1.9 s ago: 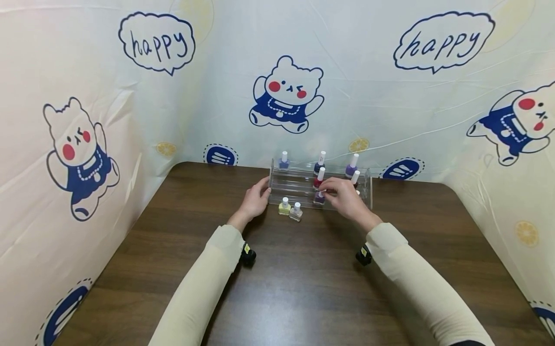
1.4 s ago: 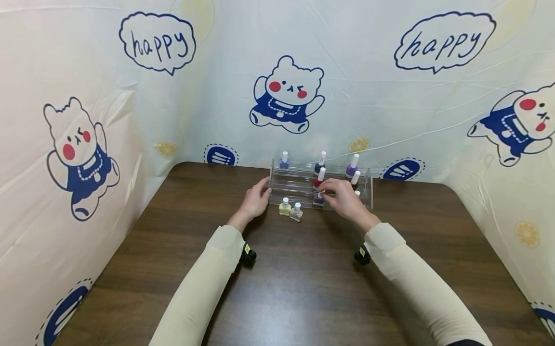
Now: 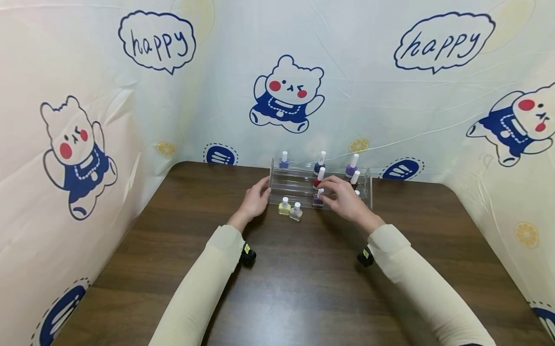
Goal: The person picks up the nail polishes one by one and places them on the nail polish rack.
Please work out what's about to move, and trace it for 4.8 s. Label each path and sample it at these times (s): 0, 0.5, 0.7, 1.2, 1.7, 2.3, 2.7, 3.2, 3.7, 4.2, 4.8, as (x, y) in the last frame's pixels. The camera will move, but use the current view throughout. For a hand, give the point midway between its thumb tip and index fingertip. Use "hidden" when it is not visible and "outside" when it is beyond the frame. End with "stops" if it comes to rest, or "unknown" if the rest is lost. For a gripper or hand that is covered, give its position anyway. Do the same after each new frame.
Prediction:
small clear nail polish bottle: (296, 212) (296, 212) (296, 212) (296, 212) (296, 212) (295, 213) (295, 213) (297, 211) (300, 207) (301, 197) (296, 187)
right hand: (310, 194) (310, 196) (308, 197) (299, 203) (290, 206) (286, 209) (286, 209) (289, 206) (292, 202) (292, 193) (288, 181)

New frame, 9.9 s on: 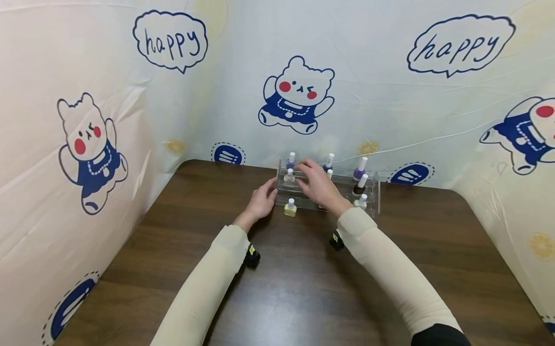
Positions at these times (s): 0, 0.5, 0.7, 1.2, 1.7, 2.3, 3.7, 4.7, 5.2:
small yellow nail polish bottle: (290, 208) (290, 208) (290, 208) (290, 208) (289, 209) (290, 205) (288, 194) stops
right hand: (286, 175) (288, 183) (286, 189) (283, 201) (279, 203) (280, 200) (278, 188) stops

